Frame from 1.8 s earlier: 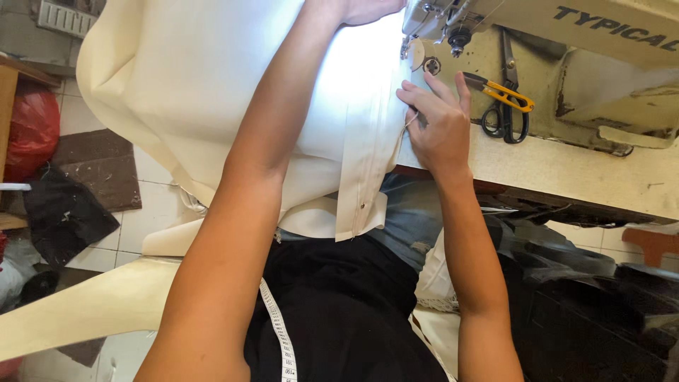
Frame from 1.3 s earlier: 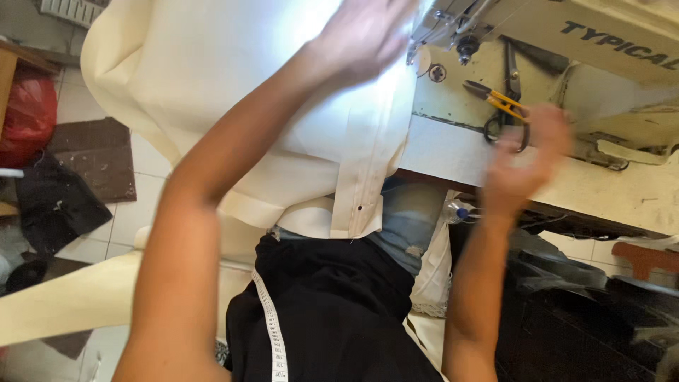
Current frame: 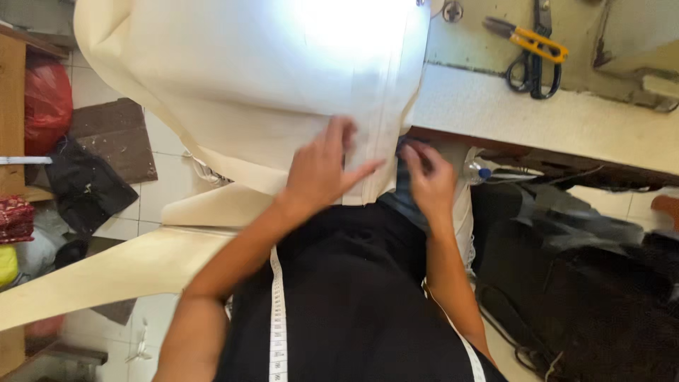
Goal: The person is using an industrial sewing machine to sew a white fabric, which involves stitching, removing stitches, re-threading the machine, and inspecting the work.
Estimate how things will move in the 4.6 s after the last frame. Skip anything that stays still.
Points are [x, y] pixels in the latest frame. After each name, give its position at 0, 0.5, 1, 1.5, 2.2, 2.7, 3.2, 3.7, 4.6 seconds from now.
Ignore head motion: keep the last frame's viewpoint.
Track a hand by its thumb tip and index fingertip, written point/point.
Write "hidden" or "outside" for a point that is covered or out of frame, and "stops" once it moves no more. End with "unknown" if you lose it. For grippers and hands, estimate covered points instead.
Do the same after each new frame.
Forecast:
white fabric panel with zipper: [265, 74] [264, 76] [259, 73] [258, 74] [263, 82] [269, 100] [284, 127] [283, 131] [276, 120]
left hand: [382, 168]/[352, 131] [367, 204]/[370, 195] [358, 202]/[360, 191] [350, 202]/[348, 205] [346, 206]/[345, 214] [338, 211]/[339, 224] [355, 216]/[354, 235] [358, 220]/[357, 237] [349, 214]/[371, 195]
right hand: [405, 148]/[404, 148] [424, 102]/[438, 62] [487, 82]/[479, 84] [500, 116]/[511, 116] [414, 132]/[414, 157] [368, 163]/[374, 155] [381, 192]/[371, 194] [400, 201]/[373, 195] [415, 150]/[413, 151]

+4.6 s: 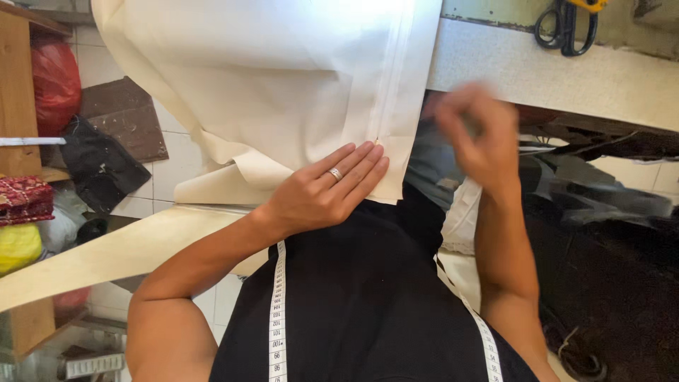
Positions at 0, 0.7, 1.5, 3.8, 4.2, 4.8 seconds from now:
white fabric panel with zipper: [286, 80] [285, 64] outside outside outside outside
yellow thread snips: [587, 3] [587, 3] [587, 3] [587, 3] [587, 3] outside
left hand: [365, 181]/[388, 161] [372, 181]/[392, 163] [377, 75]/[412, 42] outside outside outside
right hand: [437, 112]/[434, 113] [421, 60]/[413, 52] [427, 83]/[412, 72] unknown

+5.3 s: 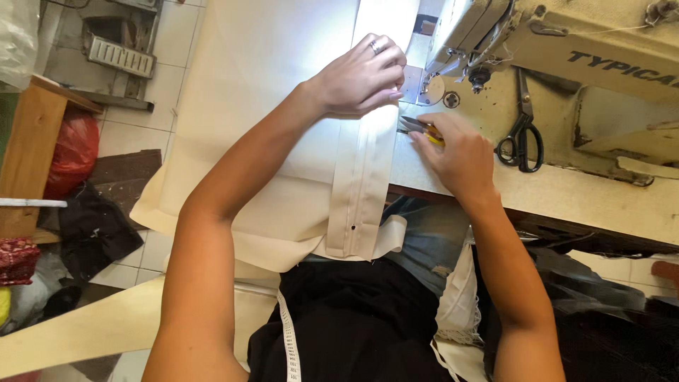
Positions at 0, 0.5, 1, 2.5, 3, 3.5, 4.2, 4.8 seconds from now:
white fabric panel with zipper: [276, 111] [279, 104] [276, 106] [272, 99] [260, 108] [261, 107] [257, 111] [263, 113]
yellow thread snips: [426, 131] [413, 128] [444, 134] [395, 128] [406, 107] [405, 96] [406, 105] [400, 107]
left hand: [403, 94]/[394, 86] [404, 91]/[396, 85] [403, 99]/[388, 96] [384, 82]/[375, 83] [382, 72]/[370, 74] [380, 67]/[371, 70] [366, 43]/[361, 56] [371, 50]/[365, 61]
right hand: [415, 135]/[421, 120] [398, 135]/[401, 124] [427, 135]/[432, 126] [389, 133]/[396, 124] [393, 106]/[398, 102] [388, 91]/[390, 91] [390, 106]/[407, 103] [385, 104]/[398, 106]

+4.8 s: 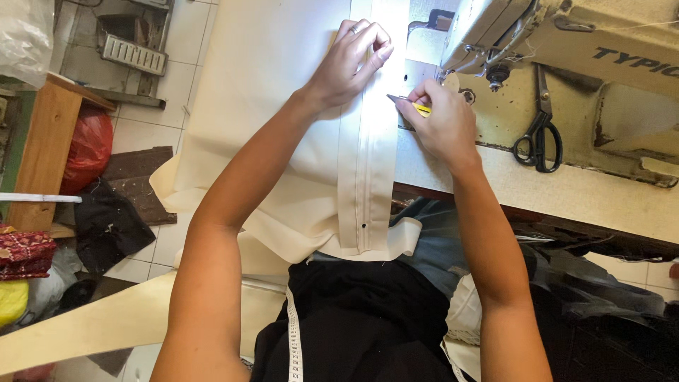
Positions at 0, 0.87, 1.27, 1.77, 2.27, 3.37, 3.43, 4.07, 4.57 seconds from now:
white fabric panel with zipper: [276, 111] [292, 101] [301, 105] [299, 102] [297, 116] stops
yellow thread snips: [415, 105] [474, 224] [485, 167] [451, 140] [496, 141] [494, 144] [494, 143] [479, 132] [457, 126]
left hand: [387, 46]/[381, 58] [402, 83]/[412, 75] [415, 144]/[421, 144] [414, 84]/[420, 78] [431, 90]/[428, 87] [424, 65]/[430, 75] [427, 69]/[430, 62] [431, 134]/[429, 138] [430, 125]/[427, 131]
right hand: [399, 102]/[412, 104] [443, 222]/[452, 225] [467, 163]/[463, 146] [462, 145]/[430, 113] [487, 132]/[474, 126] [484, 132]/[474, 130] [486, 134]/[474, 131] [458, 131]/[471, 116] [451, 133]/[455, 118]

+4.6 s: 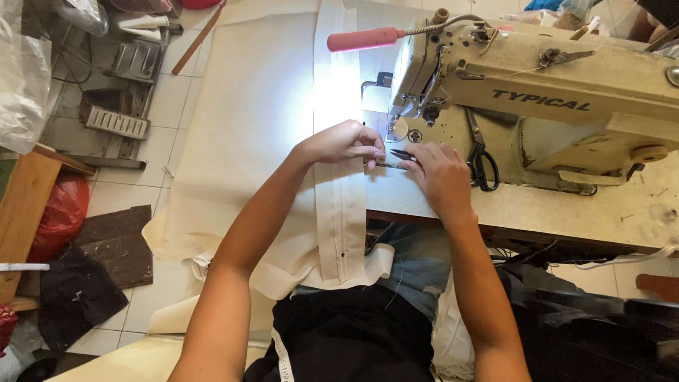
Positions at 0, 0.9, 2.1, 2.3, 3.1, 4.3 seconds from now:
white fabric panel with zipper: [271, 143] [271, 143] [271, 143] [251, 156] [233, 165] [235, 165]
yellow thread snips: [408, 157] [404, 157] [361, 177] [370, 136] [360, 150] [355, 142]
left hand: [385, 157]/[383, 162] [384, 153]/[382, 160] [273, 109]/[247, 68] [346, 151]/[344, 121] [349, 128]/[348, 132] [346, 120]/[346, 127]
right hand: [404, 163]/[406, 151] [400, 163]/[401, 152] [352, 184]/[355, 170] [355, 141]/[363, 127] [344, 161]/[349, 154] [346, 143]/[357, 139]

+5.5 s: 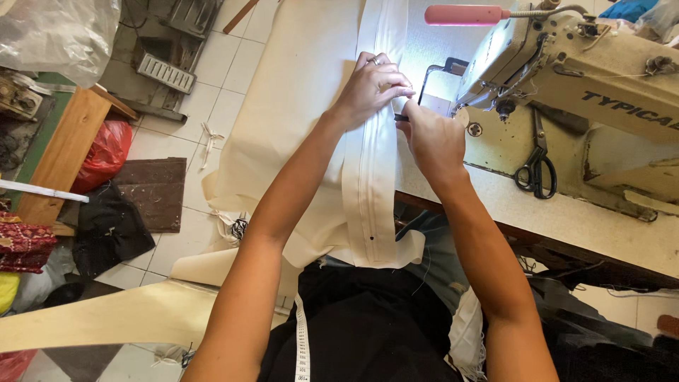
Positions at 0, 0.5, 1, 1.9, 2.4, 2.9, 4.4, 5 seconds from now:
white fabric panel with zipper: [302, 122] [308, 124] [304, 125] [306, 126] [327, 128] [318, 119] [319, 119] [316, 129]
yellow thread snips: [404, 119] [424, 132] [400, 99] [394, 118] [494, 164] [504, 180] stops
left hand: [415, 91]/[412, 95] [392, 56]/[392, 62] [398, 61]/[394, 69] [395, 62]/[392, 69] [271, 14]/[204, 34] [447, 62]/[447, 52] [511, 75]/[512, 78] [501, 74]/[511, 55]
right hand: [402, 123]/[415, 122] [423, 143]/[430, 135] [396, 105]/[408, 100] [395, 123]/[402, 120] [491, 167]/[498, 155] [379, 180]/[385, 164] [385, 176]/[391, 174] [380, 175]/[389, 170]

